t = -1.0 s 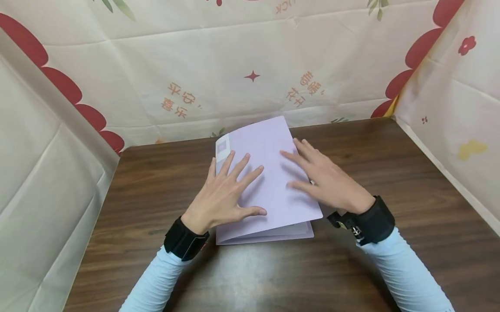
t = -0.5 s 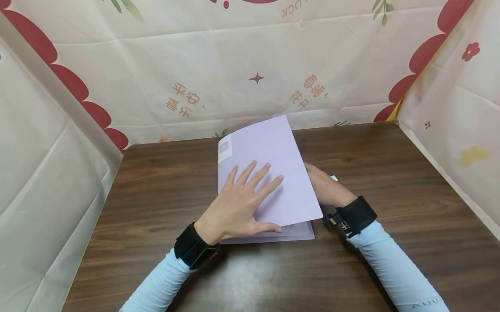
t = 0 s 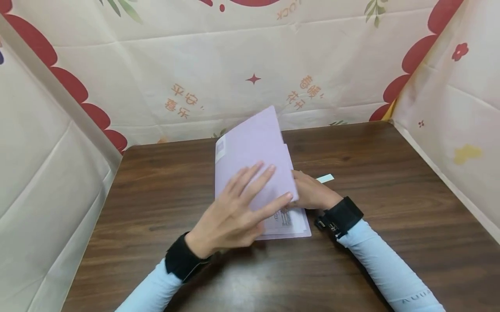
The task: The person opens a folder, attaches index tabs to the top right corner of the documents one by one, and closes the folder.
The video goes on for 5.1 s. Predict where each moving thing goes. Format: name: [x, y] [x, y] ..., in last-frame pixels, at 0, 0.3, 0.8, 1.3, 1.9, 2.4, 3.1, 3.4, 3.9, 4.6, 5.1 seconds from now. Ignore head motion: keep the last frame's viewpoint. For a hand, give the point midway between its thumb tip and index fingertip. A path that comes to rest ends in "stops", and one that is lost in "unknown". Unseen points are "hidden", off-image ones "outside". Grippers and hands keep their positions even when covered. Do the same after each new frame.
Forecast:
lilac folder: [256, 176] [225, 184] [215, 192] stops
light blue index tab: hidden hidden hidden hidden hidden [319, 180] [331, 178] [335, 171] [361, 160] [301, 146] [287, 144]
left hand: [282, 206] [216, 204] [155, 230] [174, 216] [253, 196] [319, 195] [323, 196] [322, 197] [322, 197] [294, 199] [291, 202]

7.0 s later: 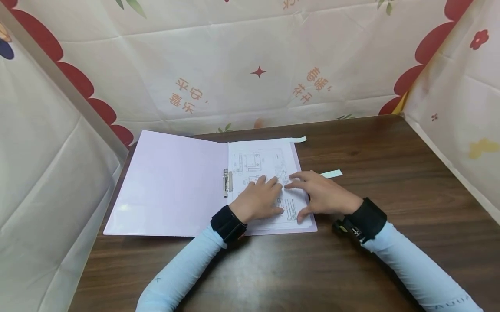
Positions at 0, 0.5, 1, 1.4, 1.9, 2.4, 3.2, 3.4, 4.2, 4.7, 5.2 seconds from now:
technical drawing sheet: [265, 177] [264, 180] [262, 177] [235, 172] [210, 172] [200, 175] [199, 180] stops
light blue index tab: [297, 140] [297, 140] [298, 138] [266, 100] [186, 107] [176, 118] [174, 132] stops
light blue index tab: hidden hidden hidden hidden hidden hidden hidden hidden [330, 173] [331, 174] [351, 168]
left hand: [289, 199] [270, 225] [255, 214] [225, 219] [203, 228] [250, 215] [257, 207] [265, 206] [329, 195] stops
right hand: [298, 203] [298, 205] [307, 182] [301, 204] [300, 204] [300, 204] [306, 189] [327, 172] [341, 171] [341, 169] [358, 167]

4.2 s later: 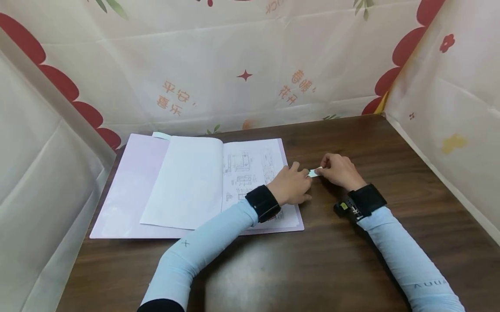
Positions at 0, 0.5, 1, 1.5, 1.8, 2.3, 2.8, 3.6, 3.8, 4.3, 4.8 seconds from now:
light blue index tab: [316, 171] [317, 172] [336, 166] [342, 157] [337, 158] [292, 142] [281, 141] [276, 143] [276, 143] hidden hidden
left hand: [315, 192] [316, 191] [316, 191] [317, 190] [318, 192] [278, 202] stops
right hand: [327, 169] [327, 167] [343, 164] [348, 159] [338, 158] [295, 143] [284, 138] [281, 139] [281, 140] [287, 137] [287, 139]

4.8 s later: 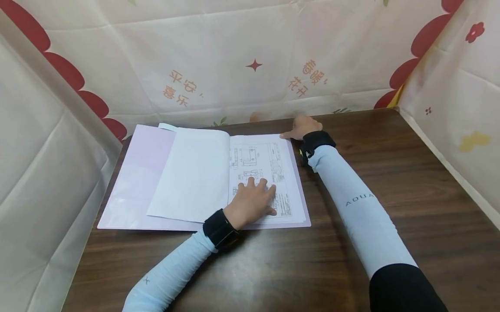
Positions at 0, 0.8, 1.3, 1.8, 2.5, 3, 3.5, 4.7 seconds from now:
technical drawing sheet: [263, 175] [263, 175] [262, 176] [260, 170] [209, 172] [195, 174] stops
light blue index tab: hidden [294, 134] [294, 134] [293, 133] [191, 109] [172, 126] stops
left hand: [283, 200] [281, 202] [278, 211] [257, 204] [201, 216] [213, 220] [263, 209] [327, 188]
right hand: [296, 133] [296, 199] [295, 202] [299, 171] [292, 201] [292, 201] [305, 172] [334, 163]

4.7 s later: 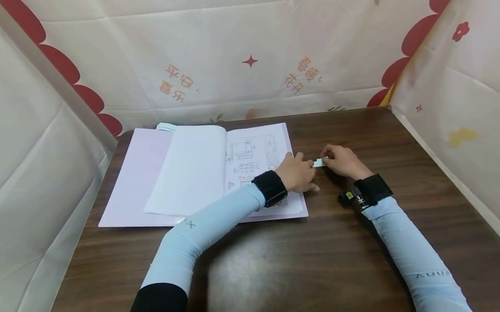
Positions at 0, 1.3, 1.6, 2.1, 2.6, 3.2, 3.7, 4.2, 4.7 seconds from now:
light blue index tab: [320, 161] [343, 148] [317, 144] [287, 132] [282, 134] [279, 131] [282, 131] [284, 131] [288, 130]
left hand: [322, 182] [323, 184] [302, 184] [285, 197] [284, 196] [284, 196] [284, 197] [284, 196] [276, 198]
right hand: [330, 159] [344, 149] [317, 146] [291, 129] [285, 130] [288, 131] [295, 127] [285, 139] [296, 199]

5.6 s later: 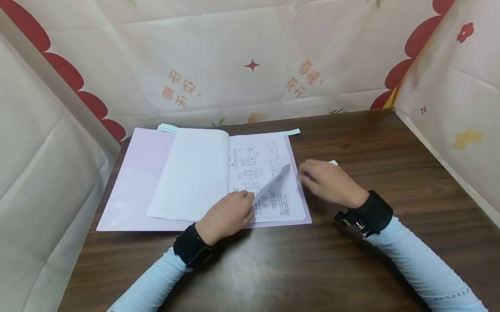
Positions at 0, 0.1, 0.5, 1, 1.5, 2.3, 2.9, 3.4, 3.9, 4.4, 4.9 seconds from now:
technical drawing sheet: [260, 172] [260, 170] [234, 168] [200, 173] [194, 174] stops
light blue index tab: [291, 132] [291, 132] [240, 124] [171, 114] [171, 129] stops
light blue index tab: hidden hidden hidden hidden hidden hidden [322, 166] [329, 165] [336, 160] [362, 153] [341, 151]
left hand: [259, 206] [258, 205] [225, 206] [196, 226] [237, 207] [267, 209] [284, 199] [332, 184] [331, 186] [331, 184] [300, 190]
right hand: [303, 179] [298, 192] [294, 202] [293, 202] [294, 202] [330, 164] [334, 160] [335, 159] [339, 162] [367, 153] [341, 153]

